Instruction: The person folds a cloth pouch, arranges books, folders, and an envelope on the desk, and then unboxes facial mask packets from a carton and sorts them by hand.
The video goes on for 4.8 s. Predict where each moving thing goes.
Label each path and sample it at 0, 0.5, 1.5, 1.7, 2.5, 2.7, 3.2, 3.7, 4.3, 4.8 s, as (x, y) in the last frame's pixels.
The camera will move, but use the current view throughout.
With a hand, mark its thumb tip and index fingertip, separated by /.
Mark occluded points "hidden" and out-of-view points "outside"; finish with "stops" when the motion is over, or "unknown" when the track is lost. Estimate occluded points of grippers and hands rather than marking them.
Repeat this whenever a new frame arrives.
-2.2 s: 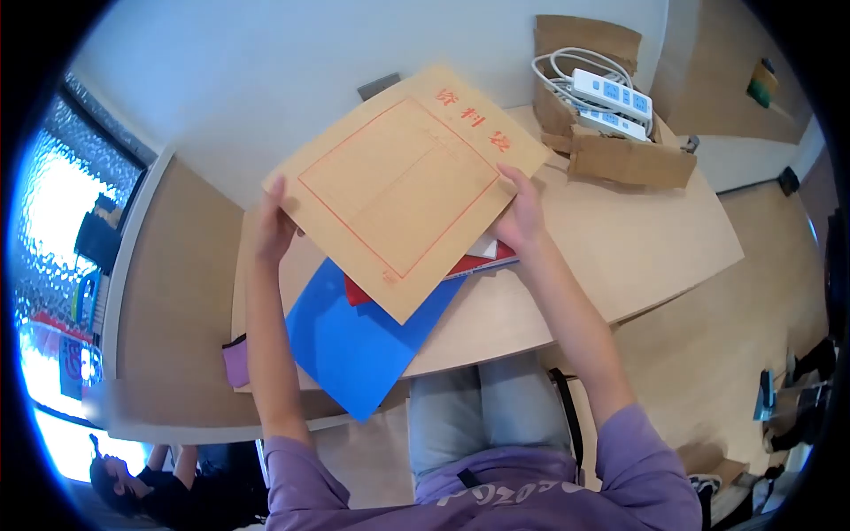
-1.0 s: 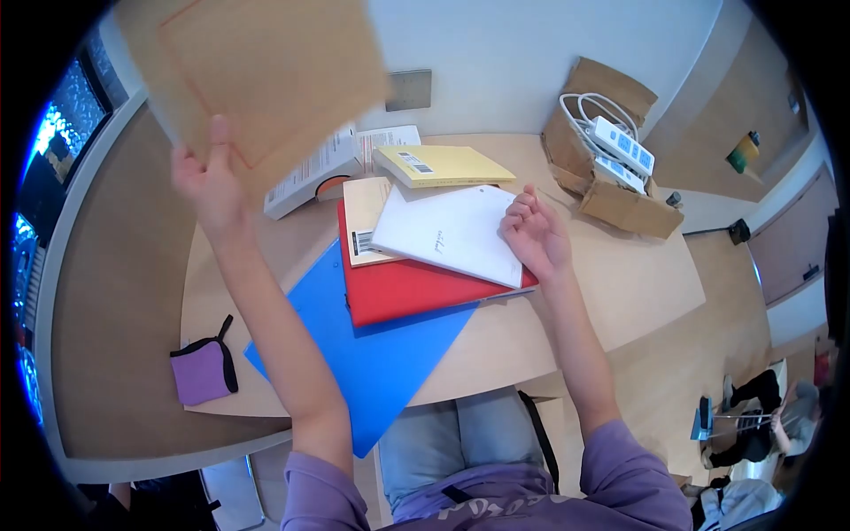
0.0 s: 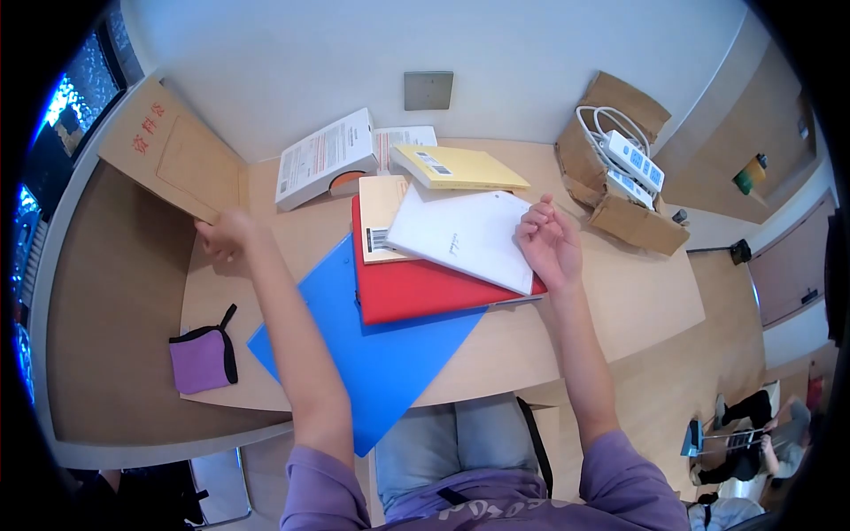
brown paper envelope with red print: (179, 157) (172, 154) (185, 167) (187, 168) (190, 174) (191, 174) (223, 158) stops
blue plastic folder: (372, 345) (372, 345) (372, 345) (372, 345) (372, 345) (372, 345) (372, 345) (382, 353) (387, 371) (375, 451)
left hand: (209, 216)/(200, 220) (201, 210)/(189, 215) (217, 203)/(181, 233) (198, 211)/(178, 231) (210, 223)/(207, 225) (217, 207)/(210, 212) (563, 431)/(633, 358) (383, 432)/(390, 358) (378, 439)/(391, 420) outside
right hand: (557, 211)/(550, 196) (556, 211)/(550, 196) (566, 212)/(558, 197) (565, 213)/(559, 198) (569, 212)/(558, 199) (576, 212)/(561, 199) (587, 215)/(568, 198) (580, 213)/(564, 194) (527, 229)/(518, 214) (498, 251)/(494, 244)

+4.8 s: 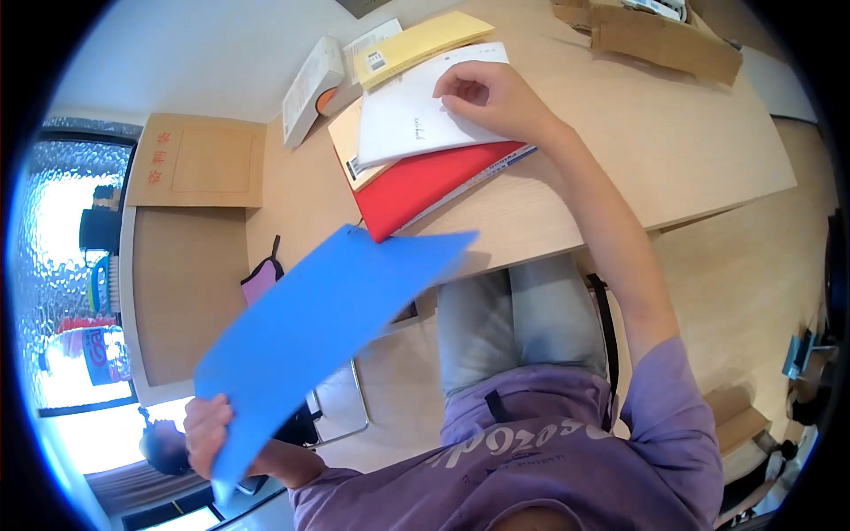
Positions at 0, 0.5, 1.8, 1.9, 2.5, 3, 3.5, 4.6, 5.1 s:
blue plastic folder: (312, 325) (232, 246) (323, 126) (325, 125) (329, 129) (327, 120) (317, 121) (340, 121) (347, 110)
left hand: (228, 437)/(214, 426) (132, 343)/(132, 338) (220, 256)/(181, 238) (223, 260)/(184, 241) (218, 251)/(189, 254) (209, 234)/(194, 240) (207, 229)/(185, 230) (244, 234)/(187, 201) (229, 216)/(189, 178)
right hand: (447, 104)/(443, 98) (442, 91)/(440, 90) (440, 85)/(448, 34) (440, 78)/(448, 36) (438, 80)/(447, 61) (446, 104)/(445, 54) (456, 106)/(445, 62) (489, 50)/(464, 34) (516, 78)/(473, 67)

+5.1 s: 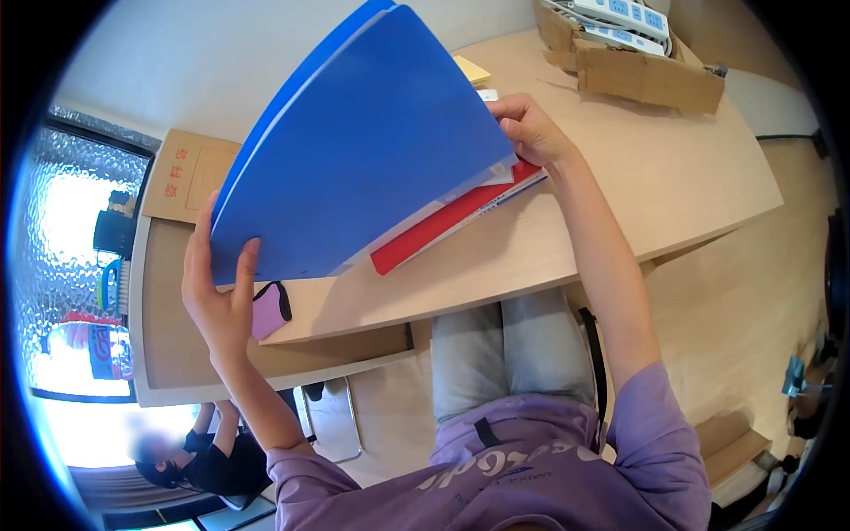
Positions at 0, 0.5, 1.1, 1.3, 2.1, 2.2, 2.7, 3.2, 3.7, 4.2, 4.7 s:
blue plastic folder: (356, 153) (344, 168) (257, 199) (251, 210) (478, 169) (484, 181) (472, 184) (233, 239) (236, 254) (221, 259) (200, 291)
left hand: (250, 238)/(217, 200) (242, 263)/(208, 230) (233, 281)/(221, 274) (235, 288)/(221, 281) (362, 202)/(331, 169) (411, 214)/(384, 160) (435, 302)/(438, 251) (266, 303)/(249, 302) (270, 309)/(252, 310) (220, 306)/(173, 323) (202, 337)/(187, 353)
right hand: (503, 127)/(467, 116) (499, 158)/(461, 122) (485, 133)/(449, 117) (475, 132)/(445, 116) (478, 187)/(412, 145) (499, 185)/(438, 142) (501, 146)/(451, 127) (465, 146)/(401, 118) (452, 147)/(396, 131) (461, 146)/(398, 143) (371, 215)/(363, 141)

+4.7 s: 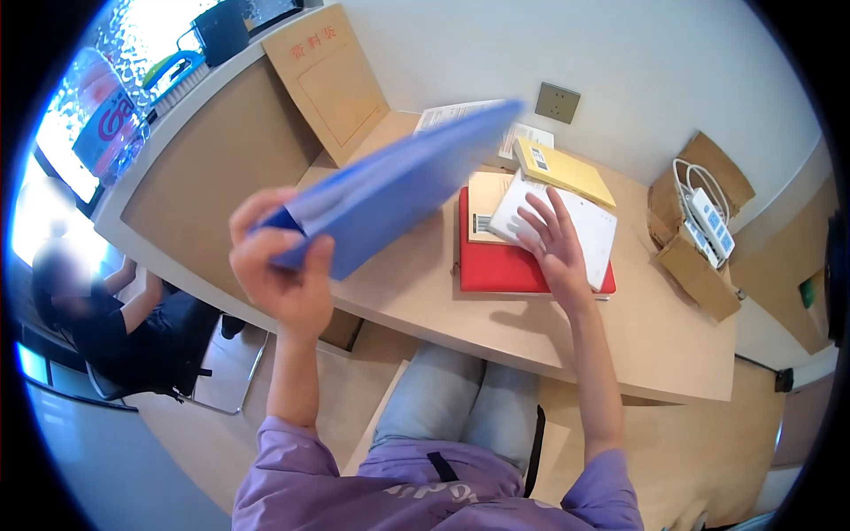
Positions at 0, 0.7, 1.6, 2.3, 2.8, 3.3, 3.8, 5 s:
blue plastic folder: (392, 186) (411, 292) (369, 235) (330, 148) (312, 80) (331, 88) (341, 87) (333, 88)
left hand: (332, 231)/(288, 231) (374, 354)/(318, 327) (291, 266)/(267, 253) (324, 219)/(305, 208) (324, 117)/(312, 119) (362, 147)/(338, 136) (382, 166)/(338, 145) (361, 161)/(324, 152)
right hand: (542, 253)/(549, 190) (460, 313)/(521, 193) (484, 208)/(477, 183) (406, 207)/(415, 160) (434, 193)/(429, 176) (428, 209)/(418, 192) (426, 213)/(418, 198) (423, 221)/(413, 210)

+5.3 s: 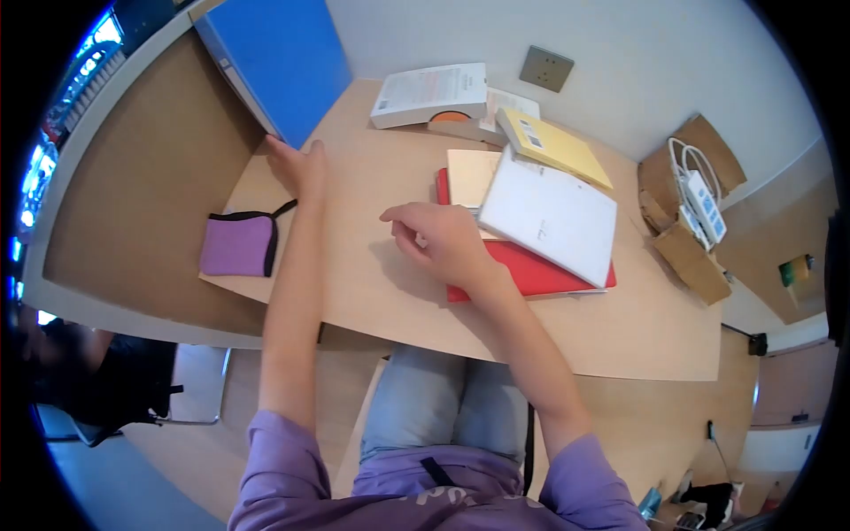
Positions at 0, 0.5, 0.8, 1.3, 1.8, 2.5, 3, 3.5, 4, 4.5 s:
blue plastic folder: (279, 64) (304, 45) stops
red zippered folder: (529, 269) (529, 269) (529, 269) (560, 279) (568, 282) (621, 273) (598, 254) (549, 394) (273, 69) (277, 74)
left hand: (315, 142)/(268, 136) (363, 146)/(347, 102) (489, 279)/(513, 263) (526, 298)/(542, 290) (547, 294)/(564, 273) (578, 254)/(619, 237) (553, 255)/(571, 208) (498, 341)/(541, 324) (256, 102)/(241, 91) (281, 103)/(258, 100)
right hand: (404, 231)/(390, 219) (547, 200)/(552, 185) (594, 180)/(585, 182) (645, 194)/(641, 189) (666, 219)/(662, 209) (631, 206)/(632, 197) (625, 206)/(626, 195) stops

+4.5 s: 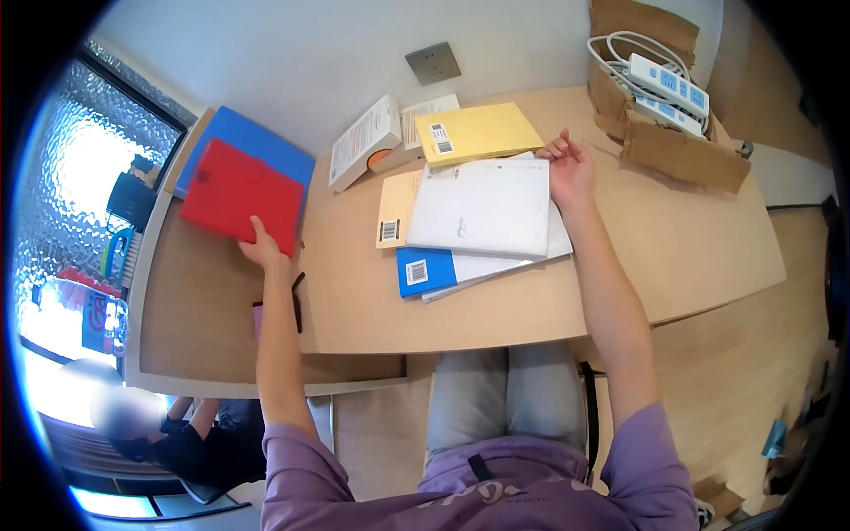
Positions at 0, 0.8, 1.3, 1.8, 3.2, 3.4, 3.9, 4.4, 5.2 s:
red zippered folder: (244, 196) (257, 181) (253, 167) stops
pair of blue-and-white textbooks: (478, 267) (478, 267) (478, 267) (459, 264) (468, 249) (471, 246) (469, 246) (487, 250) (388, 166)
left hand: (256, 215)/(243, 218) (322, 214)/(282, 226) (307, 197)/(272, 196) (496, 292)/(510, 284) (488, 281)/(492, 260) (497, 283)/(498, 252) (470, 265)/(484, 250) (423, 253)/(426, 247) (335, 207)/(336, 188)
right hand: (569, 139)/(563, 132) (569, 140)/(563, 132) (569, 140)/(563, 131) (568, 139)/(562, 131) (542, 139)/(544, 155) (542, 147)/(556, 172) (536, 142)/(547, 180) (586, 124)/(567, 136) (453, 193)/(458, 163)

